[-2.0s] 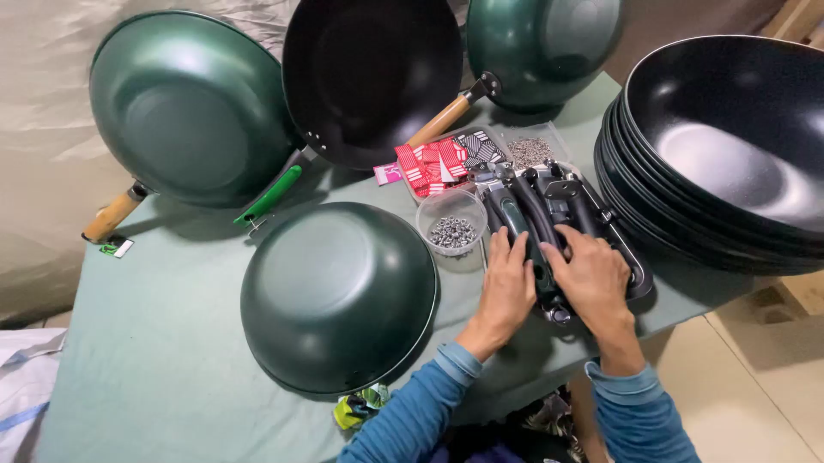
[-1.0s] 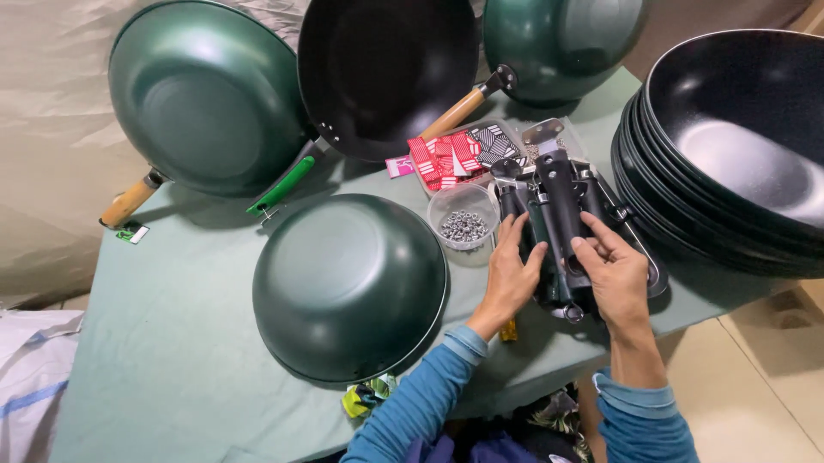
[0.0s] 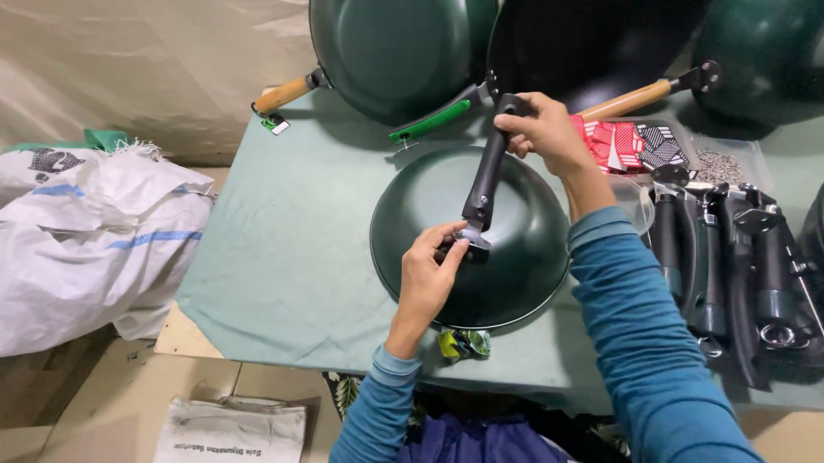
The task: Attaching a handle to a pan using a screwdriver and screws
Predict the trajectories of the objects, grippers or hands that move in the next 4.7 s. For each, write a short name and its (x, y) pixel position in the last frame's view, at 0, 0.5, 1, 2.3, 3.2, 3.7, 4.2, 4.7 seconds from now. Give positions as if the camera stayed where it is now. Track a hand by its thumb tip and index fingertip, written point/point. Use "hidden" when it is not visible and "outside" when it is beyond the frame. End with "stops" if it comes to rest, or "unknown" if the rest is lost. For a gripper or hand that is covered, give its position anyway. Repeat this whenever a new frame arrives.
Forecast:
black pan handle with metal bracket: (491, 167) (454, 176) stops
left hand: (466, 240)/(465, 220) (463, 231)/(464, 218) (505, 221)/(506, 199) (591, 195)/(586, 190) (616, 179)/(614, 182) (613, 183)/(611, 185) (622, 195)/(623, 190) (615, 189)/(615, 188)
right hand: (496, 120)/(506, 104) (462, 149)/(464, 125) (547, 157)/(534, 156) (609, 198)/(599, 194) (633, 191)/(623, 171) (637, 188)/(625, 174) (627, 199)/(622, 177) (615, 184)/(615, 168)

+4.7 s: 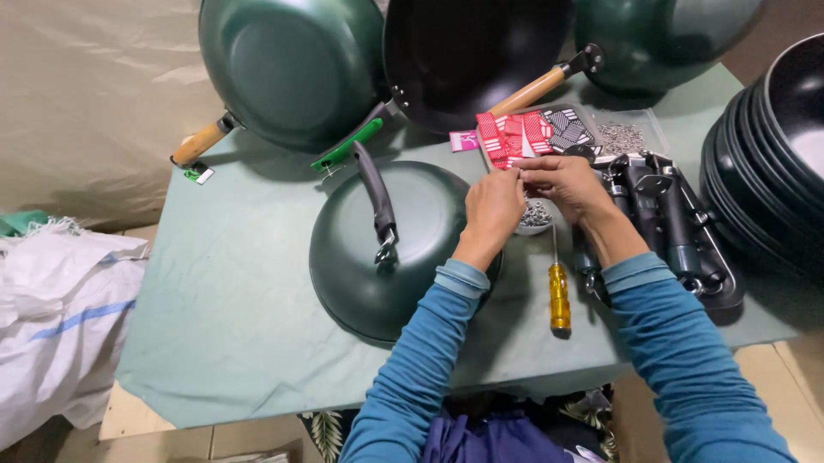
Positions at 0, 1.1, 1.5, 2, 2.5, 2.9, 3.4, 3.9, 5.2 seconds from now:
black pan handle with metal bracket: (380, 199) (416, 217) (466, 370) (465, 399) (467, 404) (463, 400) (460, 391) (451, 393) (448, 395)
green and yellow patterned cloth: (399, 365) (399, 365) (399, 365) (399, 365) (399, 365) (398, 364) (452, 340) stops
left hand: (518, 182)/(520, 181) (403, 264)/(398, 228) (421, 363)/(445, 353) (359, 349)/(364, 337) (358, 349)/(353, 332) (368, 334)/(359, 328) (387, 319)/(392, 341) (402, 321)/(416, 313) (403, 322)/(411, 315)
right hand: (518, 177)/(517, 162) (476, 198)/(452, 199) (466, 367)/(468, 396) (464, 429)/(460, 441) (465, 434)/(458, 449) (465, 437)/(458, 449) (461, 434)/(453, 442) (453, 432)/(444, 444) (453, 429)/(441, 443)

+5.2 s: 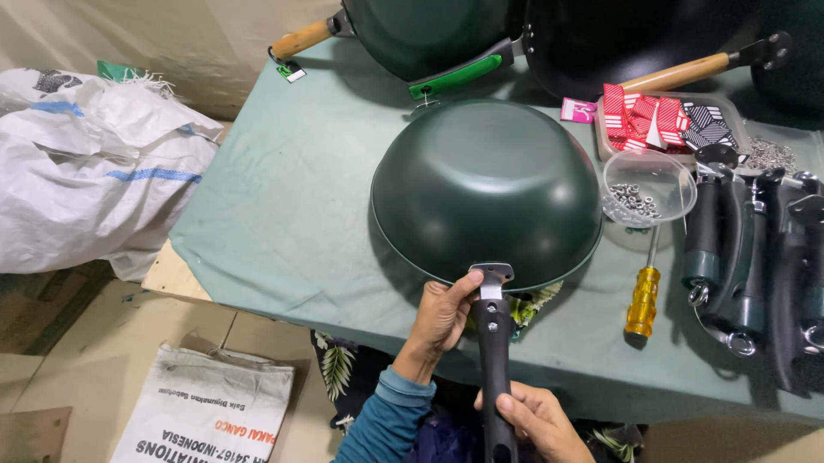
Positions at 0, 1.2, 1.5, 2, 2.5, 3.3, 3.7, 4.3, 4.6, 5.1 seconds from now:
black pan handle with metal bracket: (494, 363) (495, 361) (495, 357) (495, 357) (492, 355) (486, 352) (471, 346) (465, 345) (475, 348) (483, 356)
dark green pan: (487, 197) (487, 187) (486, 187) (485, 187) (483, 189) (481, 185) (476, 185) (472, 186) (475, 188) (475, 193)
small metal screws and nuts: hidden (569, 319) (542, 301) hidden hidden hidden hidden hidden hidden hidden
left hand: (481, 274)/(489, 271) (479, 256)/(479, 274) (479, 254)/(482, 269) (479, 259)/(481, 260) (476, 258)/(479, 253) (473, 252)/(475, 246) (465, 253)/(464, 244) (462, 251)/(457, 244) (468, 253)/(461, 246) (473, 266)/(465, 257)
right hand: (498, 394)/(478, 404) (584, 308)/(570, 297) (550, 300)/(541, 288) (522, 279)/(519, 270) (489, 258)/(489, 246) (482, 250)/(478, 236) (479, 259)/(475, 244) (481, 271)/(481, 247) (497, 273)/(493, 245) (577, 304)/(576, 279)

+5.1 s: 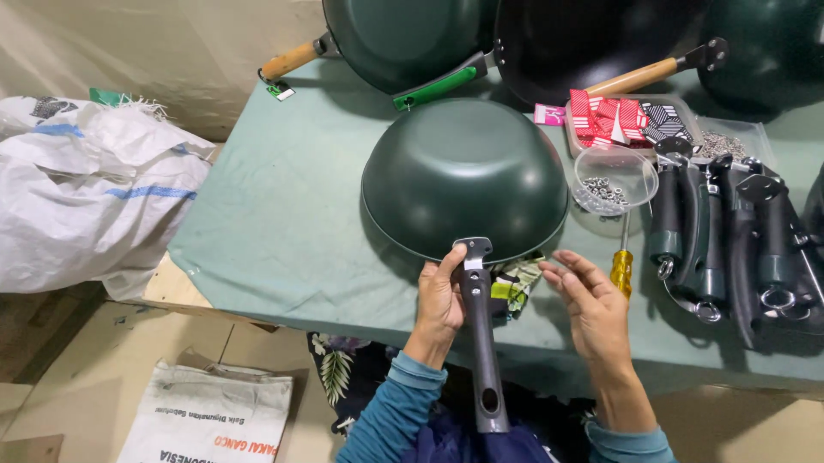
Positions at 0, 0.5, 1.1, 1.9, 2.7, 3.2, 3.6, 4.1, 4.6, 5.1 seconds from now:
small metal screws and nuts: hidden (483, 245) hidden hidden (467, 240) hidden hidden hidden hidden (471, 237)
right hand: (565, 277)/(562, 254) (489, 256)/(488, 240) (474, 248)/(463, 236) (473, 236)/(466, 239) (472, 238)/(469, 235) (471, 238)/(471, 240) (468, 243)/(488, 240) (470, 242)/(478, 242) (473, 239)/(481, 239) (482, 238)/(477, 233)

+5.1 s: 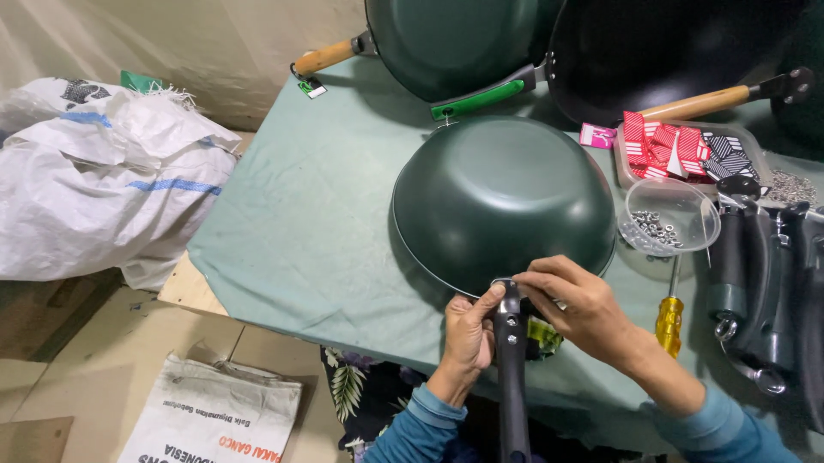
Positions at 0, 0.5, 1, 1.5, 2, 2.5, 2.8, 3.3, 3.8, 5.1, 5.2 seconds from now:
right hand: (522, 285)/(517, 279) (515, 287)/(502, 280) (518, 287)/(511, 282) (517, 286)/(512, 283) (507, 287)/(511, 276) (509, 286)/(518, 279) (529, 289)/(520, 287) (540, 280)/(511, 276) (545, 279)/(518, 282) (511, 281)/(518, 284) (509, 281)/(517, 283)

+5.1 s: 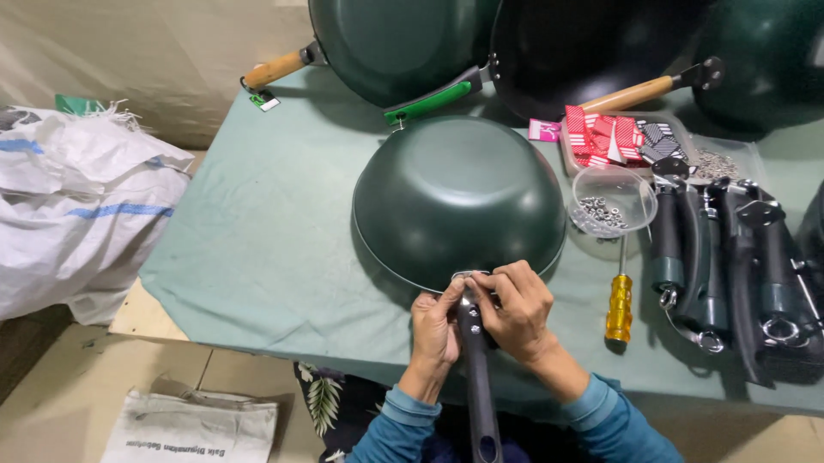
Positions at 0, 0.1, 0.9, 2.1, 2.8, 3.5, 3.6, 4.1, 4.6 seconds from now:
black pan handle with metal bracket: (476, 368) (477, 367) (478, 368) (484, 278) stops
left hand: (465, 282)/(463, 273) (466, 282)/(463, 273) (467, 282)/(468, 277) (426, 284)/(432, 276) (590, 171)/(583, 171) (585, 171)/(578, 169) (585, 171)/(578, 169) (592, 173)/(587, 167) (607, 179)/(598, 169)
right hand: (474, 276)/(481, 277) (473, 275)/(480, 277) (475, 278)/(479, 275) (486, 275)/(485, 263) (606, 191)/(607, 189) (589, 183)/(596, 185) (593, 182)/(597, 187) (609, 176)/(609, 180) (630, 149)/(626, 147)

